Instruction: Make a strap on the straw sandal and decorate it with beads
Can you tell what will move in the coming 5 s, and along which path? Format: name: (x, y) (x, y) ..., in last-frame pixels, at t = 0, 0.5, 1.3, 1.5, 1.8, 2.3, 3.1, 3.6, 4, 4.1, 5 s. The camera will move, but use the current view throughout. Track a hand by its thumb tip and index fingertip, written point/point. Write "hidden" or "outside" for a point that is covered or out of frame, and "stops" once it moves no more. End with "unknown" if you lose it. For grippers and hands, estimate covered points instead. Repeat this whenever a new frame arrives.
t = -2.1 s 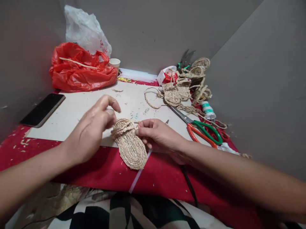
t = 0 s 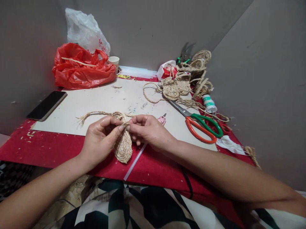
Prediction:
left hand: (125, 127)/(123, 128) (122, 128)/(117, 124) (125, 126)/(120, 125) (124, 128)/(123, 123) (124, 129)/(124, 126) (126, 130)/(125, 130) (123, 126)/(119, 125) (126, 132)/(126, 133) (126, 131)/(123, 134) (125, 130)/(122, 134) (126, 128)/(125, 127)
right hand: (126, 129)/(130, 129) (127, 127)/(129, 125) (122, 129)/(127, 128) (123, 127)/(127, 129) (124, 126)/(128, 130) (126, 126)/(126, 130) (129, 130)/(125, 130) (129, 130)/(125, 124) (129, 132)/(128, 134) (131, 134)/(126, 135) (133, 133)/(129, 135)

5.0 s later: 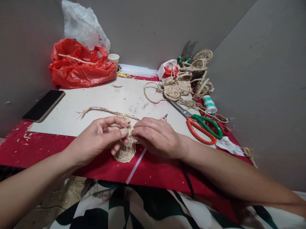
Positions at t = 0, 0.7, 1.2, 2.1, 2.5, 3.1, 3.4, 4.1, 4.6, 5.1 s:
woven straw sandal with braided strap: (125, 141) (128, 141) (124, 139) (114, 137) (111, 144) (112, 152) (112, 149) (116, 152) (116, 148) (115, 148)
left hand: (130, 132)/(128, 130) (131, 130)/(139, 129) (117, 133)/(122, 128) (109, 147)/(115, 146) (108, 119)/(110, 120) (114, 122)/(115, 121) (109, 117)/(110, 118) (108, 166)/(116, 159) (114, 161)/(120, 158) (114, 167)/(117, 161)
right hand: (137, 138)/(132, 139) (136, 126)/(140, 127) (138, 126)/(136, 129) (120, 131)/(123, 128) (122, 138)/(119, 135) (119, 141)/(118, 137) (119, 141)/(119, 136) (117, 145)/(123, 142) (124, 148)/(125, 144) (117, 146)/(122, 145)

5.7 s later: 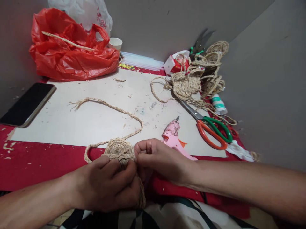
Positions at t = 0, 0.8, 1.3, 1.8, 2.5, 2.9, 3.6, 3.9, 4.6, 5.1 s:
woven straw sandal with braided strap: (125, 162) (129, 172) (118, 178) (116, 180) (121, 177) (118, 178) (116, 185) stops
left hand: (128, 183)/(133, 180) (119, 184)/(128, 166) (105, 181)/(115, 172) (100, 186)/(107, 182) (113, 197)/(119, 183) (108, 191)/(117, 181) (106, 172)/(112, 179) (109, 168)/(110, 177) (112, 170)/(115, 173) (115, 164)/(116, 144)
right hand: (138, 165)/(138, 165) (132, 161)/(136, 160) (115, 173)/(124, 166) (110, 173)/(120, 165) (124, 166)/(127, 166) (114, 178)/(124, 164) (112, 176)/(124, 171) (112, 177)/(123, 171) (113, 179)/(124, 171) (118, 173)/(124, 176)

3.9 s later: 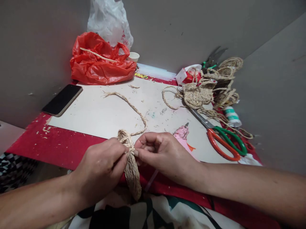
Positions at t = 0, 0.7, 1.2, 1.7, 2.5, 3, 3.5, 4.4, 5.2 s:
woven straw sandal with braided strap: (131, 165) (132, 165) (131, 166) (136, 163) (139, 159) (135, 154) (141, 163) (137, 161) (139, 164)
left hand: (125, 151)/(124, 160) (127, 153)/(129, 157) (131, 149)/(132, 134) (130, 150)/(135, 149) (133, 147)/(136, 146) (132, 141)/(132, 142) (135, 151)/(134, 148) (133, 151)/(134, 149) (129, 153)/(134, 152)
right hand: (129, 156)/(136, 155) (130, 158)/(137, 156) (132, 155)/(137, 159) (136, 151)/(140, 156) (141, 147)/(141, 150) (135, 143)/(139, 143) (139, 153)/(139, 152) (137, 151)/(140, 148) (138, 153)/(142, 150)

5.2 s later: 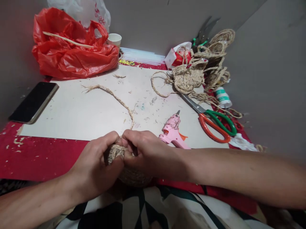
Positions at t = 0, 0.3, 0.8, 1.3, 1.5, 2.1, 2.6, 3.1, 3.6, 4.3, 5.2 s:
woven straw sandal with braided strap: (127, 167) (129, 168) (129, 168) (125, 166) (131, 169) (133, 169) (133, 145) (137, 170) (137, 158) (140, 159) (140, 166)
left hand: (116, 156)/(121, 155) (120, 152)/(120, 153) (120, 154)/(120, 157) (118, 153)/(119, 154) (123, 153)/(123, 153) (123, 150)/(124, 155) (114, 145)/(113, 132) (108, 156)/(122, 156) (90, 152)/(77, 146) (102, 145)/(95, 127) (132, 155)/(97, 84)
right hand: (126, 155)/(129, 151) (127, 157)/(128, 152) (125, 156)/(128, 154) (127, 151)/(127, 150) (130, 156)/(130, 153) (129, 156)/(130, 153) (141, 130)/(142, 127) (148, 150)/(152, 143) (167, 151)/(164, 143) (176, 151)/(166, 138) (172, 151)/(164, 140)

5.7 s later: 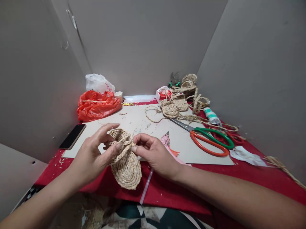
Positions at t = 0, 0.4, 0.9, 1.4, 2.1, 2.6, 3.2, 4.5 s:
woven straw sandal with braided strap: (124, 160) (124, 163) (128, 143) (121, 138) (135, 166) (140, 159) (133, 149) (130, 148)
left hand: (120, 145)/(119, 127) (123, 139)/(124, 134) (104, 143)/(104, 137) (136, 137)/(139, 135) (106, 168)/(103, 151) (133, 150)/(130, 144) (130, 145)/(128, 141) (128, 143)/(124, 142)
right hand: (131, 149)/(134, 147) (128, 148)/(133, 148) (138, 134)/(141, 135) (132, 137)/(137, 138) (138, 151)/(139, 149) (136, 149)/(136, 148) (131, 143)/(133, 143) (131, 143)/(131, 144)

